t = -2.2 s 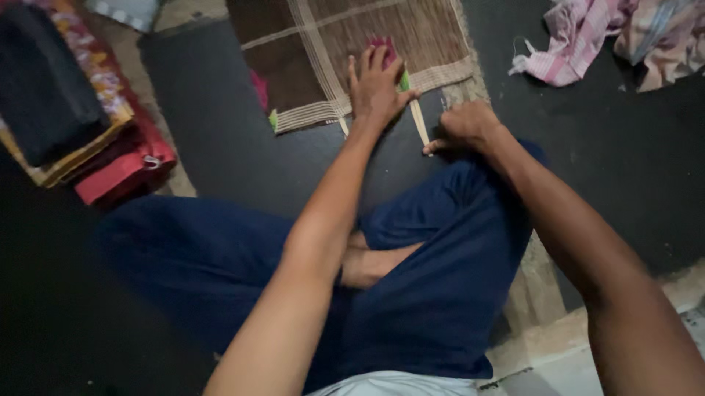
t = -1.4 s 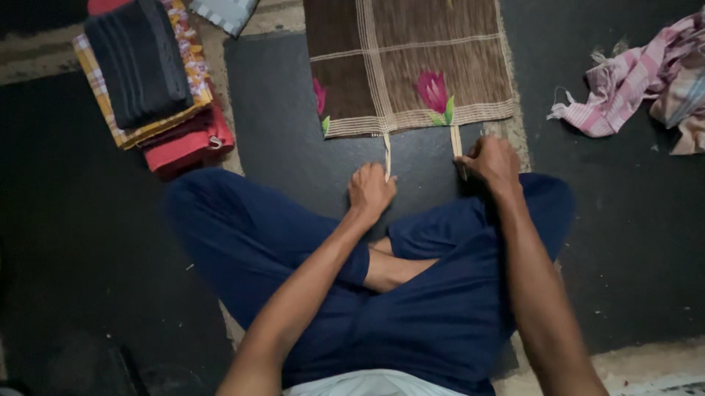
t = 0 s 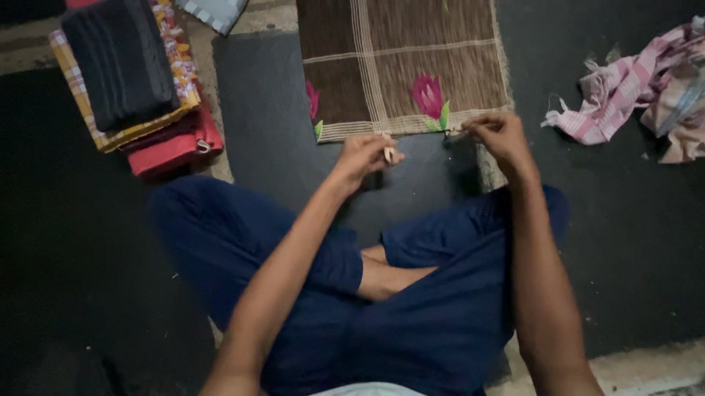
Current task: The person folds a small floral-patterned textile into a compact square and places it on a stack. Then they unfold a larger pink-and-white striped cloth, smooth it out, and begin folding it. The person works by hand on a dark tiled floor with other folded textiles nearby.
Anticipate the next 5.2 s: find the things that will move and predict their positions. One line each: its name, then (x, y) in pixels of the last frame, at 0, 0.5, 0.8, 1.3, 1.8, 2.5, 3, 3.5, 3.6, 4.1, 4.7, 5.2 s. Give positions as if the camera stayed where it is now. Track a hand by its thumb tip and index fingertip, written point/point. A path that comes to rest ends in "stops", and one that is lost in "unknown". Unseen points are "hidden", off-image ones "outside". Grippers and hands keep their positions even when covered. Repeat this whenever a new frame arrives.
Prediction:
brown floral-patterned cloth: (401, 61) (395, 42) (398, 41) (394, 55) (394, 60) (389, 75) (383, 90) (388, 76) (389, 74) (395, 88) (397, 118) (402, 112)
left hand: (387, 139)/(392, 147) (369, 131)/(359, 107) (342, 142)/(344, 127) (312, 163)/(314, 164) (319, 168)/(309, 160) (300, 1)/outside outside outside outside (284, 28)/(281, 18) (289, 141)/(294, 133) (297, 150)/(305, 143)
right hand: (471, 126)/(465, 123) (461, 110)/(463, 102) (466, 128)/(467, 109) (467, 173)/(460, 165) (464, 162)/(469, 156) (481, 9)/outside outside outside outside (527, 19)/(539, 12) (518, 135)/(521, 128) (509, 153)/(506, 146)

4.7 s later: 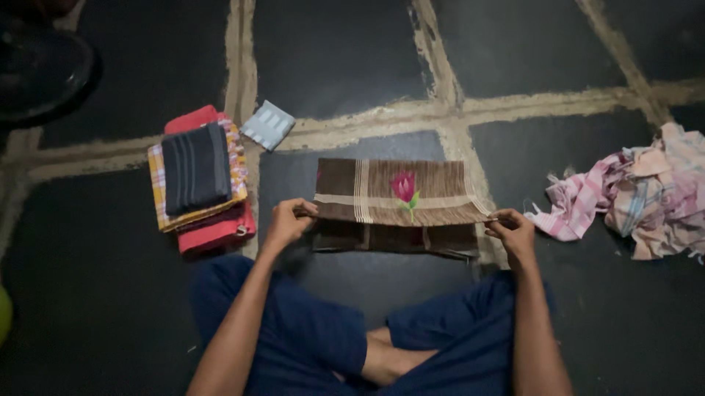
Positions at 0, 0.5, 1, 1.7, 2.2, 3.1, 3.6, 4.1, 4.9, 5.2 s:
brown floral-patterned cloth: (394, 204) (398, 201) (396, 195) (390, 192) (390, 178) stops
left hand: (309, 217)/(313, 211) (313, 226)/(320, 221) (339, 234)/(338, 212) (383, 183)/(377, 154) (379, 163)/(374, 137) (383, 166)/(381, 138) (394, 168)/(390, 144) (364, 157)/(352, 133) (353, 173)/(339, 146) (409, 190)/(402, 158)
right hand: (491, 220)/(493, 215) (488, 237)/(486, 232) (460, 232)/(465, 226) (405, 185)/(413, 158) (401, 158)/(407, 134) (399, 168)/(408, 142) (391, 171)/(396, 146) (394, 174)/(401, 150) stops

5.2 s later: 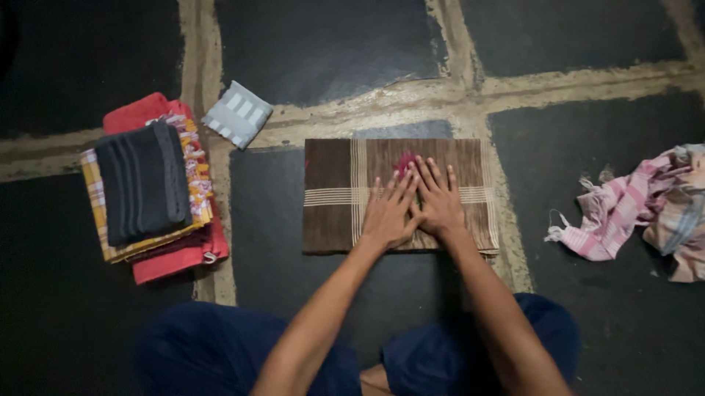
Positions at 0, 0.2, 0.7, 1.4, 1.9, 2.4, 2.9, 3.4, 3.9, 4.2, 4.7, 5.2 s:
brown floral-patterned cloth: (398, 196) (396, 195) (397, 194) (398, 193) (397, 190) (400, 187) (396, 190) (406, 199) (394, 200) (391, 200) (369, 193) (354, 192)
left hand: (422, 218)/(414, 177) (409, 223)/(395, 182) (376, 232)/(364, 184) (380, 240)/(365, 186) (375, 245)/(365, 187) (378, 242)/(368, 184) (467, 189)/(453, 179) (497, 186)/(493, 151) (473, 168)/(475, 155) (434, 155)/(441, 121) (344, 143)/(350, 116) (313, 157)/(318, 128)
right hand: (408, 199)/(413, 163) (406, 197)/(412, 163) (385, 202)/(395, 164) (434, 251)/(433, 202) (445, 249)/(455, 195) (492, 226)/(508, 217) (476, 228)/(506, 220) (482, 236)/(500, 211) (471, 240)/(475, 214) (448, 240)/(454, 207) (344, 246)/(338, 207) (320, 252)/(308, 213)

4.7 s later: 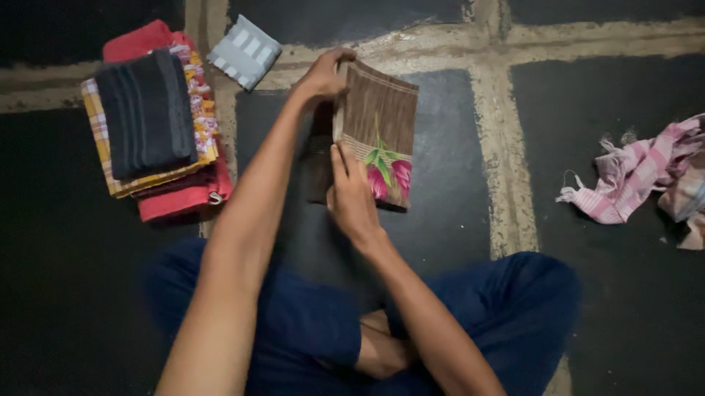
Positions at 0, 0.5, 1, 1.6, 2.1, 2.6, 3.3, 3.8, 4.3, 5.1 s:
brown floral-patterned cloth: (370, 136) (355, 137) (356, 140) (363, 146) (372, 146) (369, 142) (389, 172) stops
left hand: (347, 84)/(355, 54) (315, 100)/(321, 69) (357, 147)/(349, 114) (365, 152)/(375, 123) (376, 156)/(369, 121) (385, 171)/(374, 135) (385, 185)/(382, 150) (382, 186)/(376, 149) (402, 176)/(392, 137) (388, 171)/(372, 128)
right hand: (341, 187)/(335, 145) (317, 196)/(305, 154) (364, 178)/(365, 147) (440, 158)/(441, 145) (447, 152)/(446, 156) (428, 163)/(429, 148) (388, 190)/(388, 159) (391, 183)/(408, 147) (396, 187)/(412, 149) (394, 174)/(405, 141)

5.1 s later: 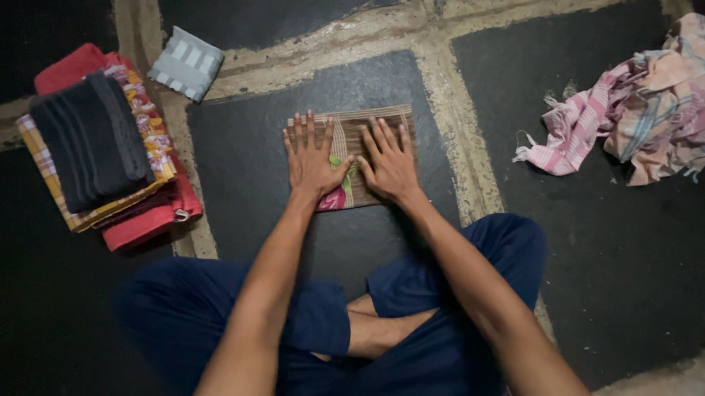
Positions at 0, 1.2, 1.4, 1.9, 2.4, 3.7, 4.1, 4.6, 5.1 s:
left hand: (353, 157)/(330, 116) (332, 150)/(309, 115) (333, 162)/(306, 125) (316, 191)/(311, 166) (317, 199)/(312, 171) (314, 213)/(305, 206) (331, 206)/(325, 176) (350, 204)/(343, 124) (356, 209)/(359, 120)
right hand: (358, 159)/(364, 124) (377, 142)/(394, 104) (377, 145)/(396, 106) (346, 192)/(349, 156) (346, 200)/(348, 163) (370, 217)/(378, 189) (413, 176)/(437, 164) (412, 177)/(423, 147) (414, 179)/(416, 144)

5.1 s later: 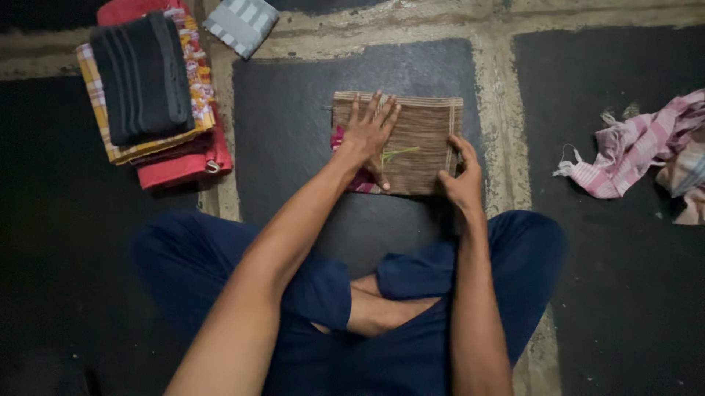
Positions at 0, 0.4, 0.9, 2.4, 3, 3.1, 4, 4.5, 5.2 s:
brown floral-patterned cloth: (397, 144) (388, 145) (362, 140) (395, 139) (396, 109) (399, 87) (388, 144) stops
left hand: (379, 192)/(398, 104) (393, 158)/(363, 84) (324, 120)/(340, 122) (346, 128)/(330, 116) (351, 70)/(340, 54) (334, 62)/(332, 47) (328, 165)/(331, 147) (327, 131)/(322, 116) (325, 126)/(332, 122)
right hand: (442, 172)/(451, 137) (418, 165)/(428, 120) (330, 174)/(330, 129) (451, 134)/(455, 134) (466, 83)/(477, 78) (486, 73)/(493, 61) (458, 172)/(460, 159) (450, 139)/(460, 128) (454, 137)/(451, 132)

